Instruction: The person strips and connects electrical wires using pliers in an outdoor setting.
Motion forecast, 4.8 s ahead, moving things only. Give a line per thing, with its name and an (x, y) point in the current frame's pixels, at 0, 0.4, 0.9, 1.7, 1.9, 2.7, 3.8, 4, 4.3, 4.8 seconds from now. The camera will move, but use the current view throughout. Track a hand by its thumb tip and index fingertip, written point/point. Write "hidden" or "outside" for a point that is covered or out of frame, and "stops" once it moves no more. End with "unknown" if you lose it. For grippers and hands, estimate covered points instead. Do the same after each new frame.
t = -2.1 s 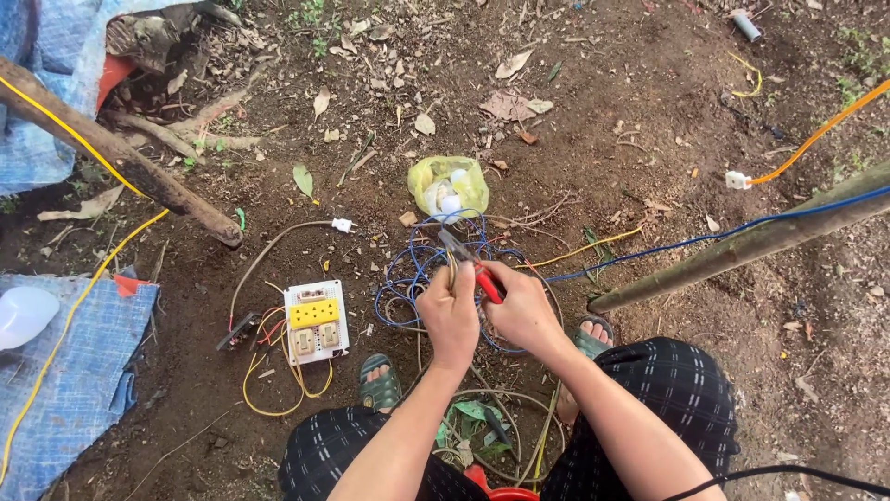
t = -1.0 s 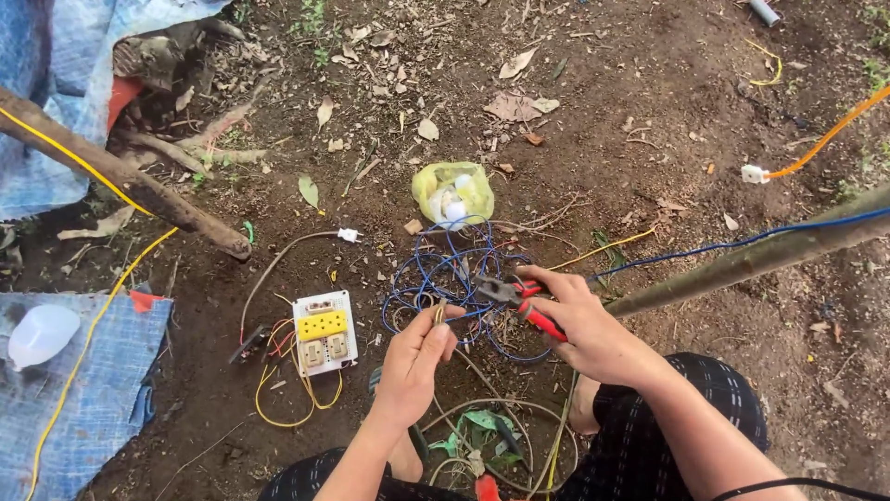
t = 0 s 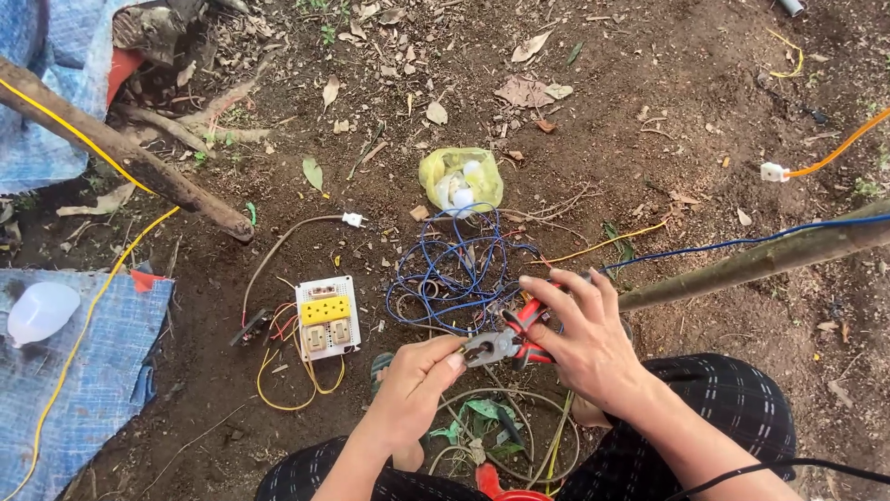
red-handled pliers: (512, 342) (510, 366) (508, 380) (511, 383) (505, 376) (556, 240) (530, 323) (534, 322) (527, 342) (516, 360)
gray-brown cable with yellow and red cores: (459, 354) (458, 389) (455, 405) (449, 397) (446, 390) (469, 344) (499, 350) (497, 349) (499, 358) (494, 368)
left hand: (455, 360)/(481, 355) (448, 399)/(471, 395) (449, 412)/(474, 405) (470, 421)/(474, 384) (477, 401)/(474, 355) (492, 343)/(457, 306) (498, 368)/(503, 365) (498, 366)/(500, 358) (502, 374)/(497, 363) (499, 377)/(505, 358)
right hand: (542, 338)/(528, 326) (546, 361)/(522, 344) (532, 372)/(513, 352) (530, 380)/(528, 338) (534, 378)/(522, 343) (582, 280)/(581, 245) (522, 354)/(505, 328) (513, 357)/(508, 333) (513, 362)/(508, 338) (513, 372)/(505, 338)

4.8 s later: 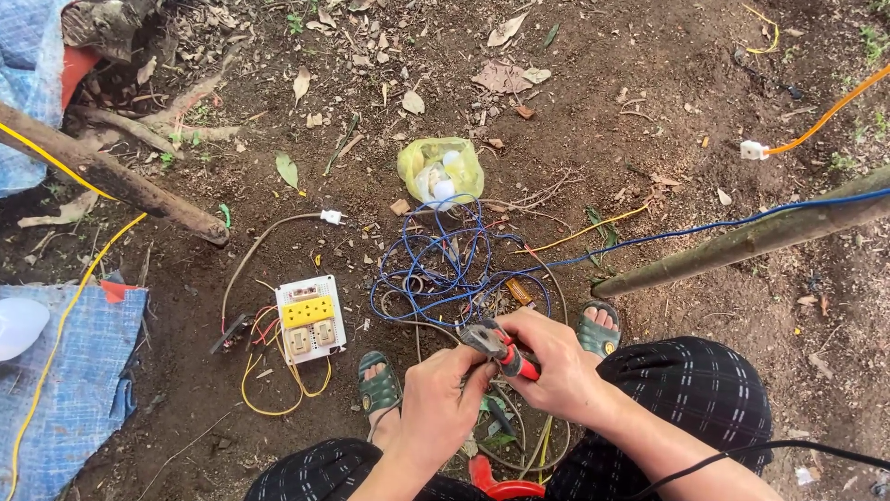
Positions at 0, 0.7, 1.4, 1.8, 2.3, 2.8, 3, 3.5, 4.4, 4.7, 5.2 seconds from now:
red-handled pliers: (503, 355) (508, 350) (520, 315) (514, 326) (501, 327) (508, 359) (508, 364) (495, 366) (487, 379) stops
gray-brown cable with yellow and red cores: (481, 365) (489, 357) (439, 327) (438, 324) (423, 325) (451, 367) (450, 377) (440, 386) (428, 400) (428, 393) (421, 402)
left hand: (487, 373)/(492, 353) (480, 368)/(491, 359) (432, 340)/(447, 327) (433, 336)/(449, 328) (418, 335)/(437, 327) (448, 367)/(473, 366) (444, 381)/(478, 369) (432, 391)/(459, 395) (423, 398)/(449, 404) (426, 401)/(451, 390) (440, 419)/(450, 394)
right hand: (501, 368)/(491, 334) (499, 362)/(489, 336) (530, 354)/(513, 326) (542, 374)/(491, 305) (528, 345)/(514, 325) (526, 356)/(521, 345) (528, 363)/(522, 348) (518, 367)/(521, 352) (512, 373)/(517, 365) stops

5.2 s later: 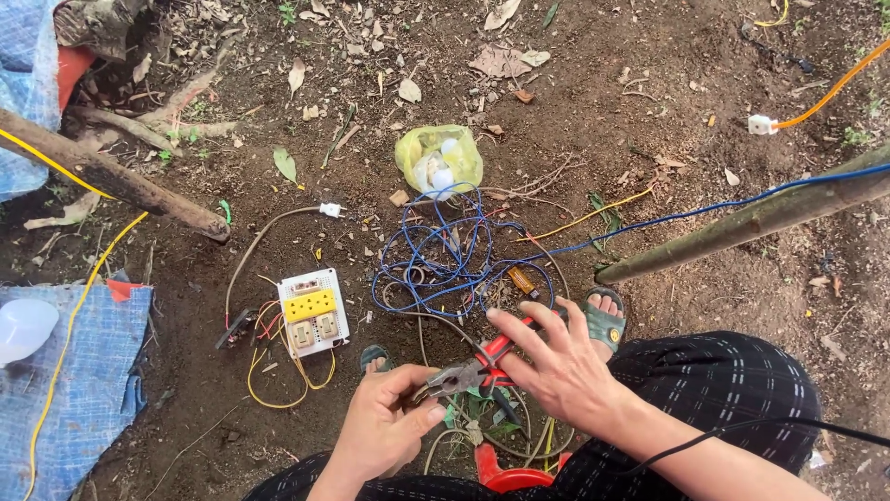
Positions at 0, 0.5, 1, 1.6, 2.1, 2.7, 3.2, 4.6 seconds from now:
red-handled pliers: (483, 372) (480, 375) (477, 384) (492, 304) (479, 327) (483, 340) (479, 353) (489, 333)
gray-brown cable with yellow and red cores: (419, 397) (419, 401) (416, 423) (420, 367) (448, 350) (431, 352) (422, 364) (425, 341)
left hand: (438, 414)/(449, 388) (448, 408)/(449, 394) (457, 421)/(445, 407) (448, 367)/(438, 369) (453, 364)/(462, 349) (439, 368)/(444, 330) (441, 375)/(437, 356) (435, 351)/(426, 330)
right hand: (516, 367)/(510, 356) (505, 375)/(513, 365) (507, 376)/(515, 371) (520, 314)/(528, 309) (486, 355)/(483, 334) (511, 346)/(496, 312) (511, 347)/(511, 332) (530, 335)/(517, 295)

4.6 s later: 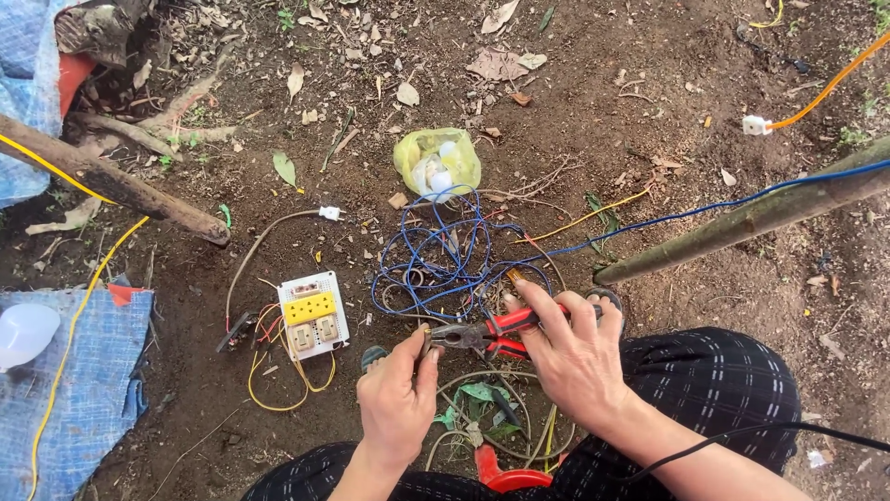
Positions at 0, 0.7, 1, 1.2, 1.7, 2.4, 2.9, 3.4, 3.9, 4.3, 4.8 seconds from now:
red-handled pliers: (487, 335) (492, 328) (497, 314) (479, 315) (477, 313) (484, 286) (484, 286) (492, 294) (493, 291) (493, 284) (496, 282)
gray-brown cable with yellow and red cores: (423, 344) (430, 351) (434, 335) (456, 337) (465, 347) (469, 354) (465, 349) (468, 362) (469, 360) (474, 347) (473, 342)
left hand: (433, 354)/(423, 333) (450, 355)/(441, 351) (444, 350)/(435, 325) (453, 351)/(455, 337) (459, 356)/(466, 358) (460, 357)/(472, 364) (460, 351)/(467, 361) (461, 357)/(472, 366) (461, 356)/(473, 365) (465, 353)/(466, 345) (464, 364)/(469, 349)
right hand: (527, 337)/(514, 297) (538, 332)/(543, 331) (503, 348)/(486, 327) (478, 354)/(469, 339) (477, 356)/(473, 347) (484, 352)/(466, 317) (472, 354)/(466, 341) (478, 361)/(476, 363) (485, 358)/(480, 357) (484, 344)/(487, 350) (484, 343)/(489, 350)

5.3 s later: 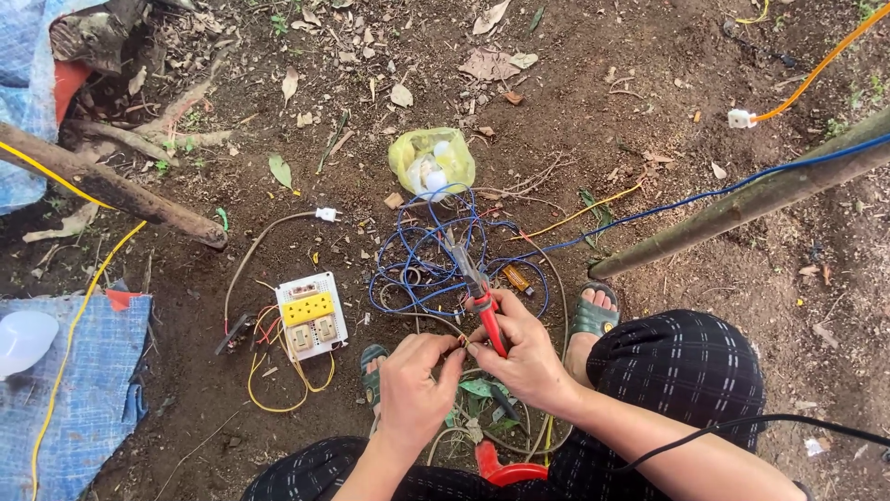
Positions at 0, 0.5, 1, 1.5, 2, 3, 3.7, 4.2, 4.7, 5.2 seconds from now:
red-handled pliers: (480, 295) (478, 304) (473, 323) (472, 325) (473, 294) (501, 268) (486, 296) (460, 323) (455, 319) (453, 333)
gray-brown cable with yellow and red cores: (463, 341) (462, 347) (461, 356) (459, 363) (462, 347) (480, 337) (466, 348) (453, 359) (458, 381) (466, 383)
left hand: (458, 356)/(458, 346) (459, 360)/(456, 349) (454, 363)/(456, 359) (449, 367)/(457, 367) (451, 359)/(454, 356) (489, 392)/(488, 389) (467, 372)/(474, 369) (451, 370)/(472, 362) (463, 408)/(476, 423) (469, 410)/(475, 428)
right hand: (475, 351)/(474, 347) (475, 356)/(472, 350) (474, 366)/(472, 359) (475, 373)/(471, 365) (464, 356)/(467, 353) (478, 317)/(483, 326) (467, 353)/(476, 354) (452, 377)/(446, 357) (462, 375)/(446, 360) (467, 391)/(458, 375)

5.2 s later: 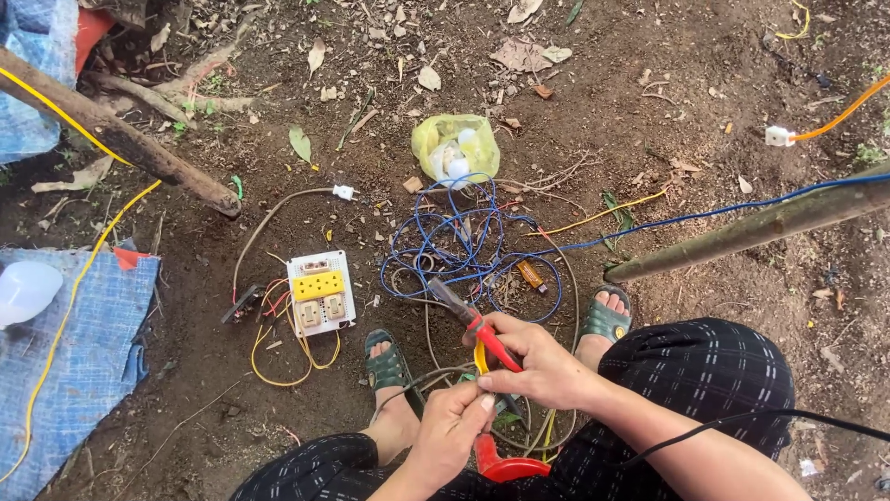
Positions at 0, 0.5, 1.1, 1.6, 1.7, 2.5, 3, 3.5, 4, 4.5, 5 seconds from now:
red-handled pliers: (476, 324) (480, 309) (491, 298) (485, 305) (486, 304) (478, 321) (478, 328) (475, 307) (482, 291) (478, 343) (476, 352)
gray-brown cable with yellow and red cores: (484, 376) (486, 366) (482, 355) (477, 360) (474, 358) (476, 379) (472, 378) (470, 368) (460, 350) (431, 332) (444, 326)
left hand: (485, 403)/(489, 421) (500, 401)/(495, 407) (485, 373)/(483, 354) (493, 387)/(492, 383) (496, 385)/(485, 381) (472, 393)/(471, 383) (476, 402)/(484, 421) (483, 391)/(481, 405) (460, 372)/(466, 398) (437, 357)/(446, 371) (449, 351)/(457, 372)
right hand: (486, 384)/(478, 367) (484, 365)/(475, 343) (480, 353)/(478, 338) (478, 365)/(481, 365) (477, 364)/(472, 348) (477, 385)/(490, 383) (474, 385)/(484, 382) (472, 364)/(463, 345) (482, 351)/(465, 327) (501, 401)/(469, 361) (506, 406)/(465, 360)

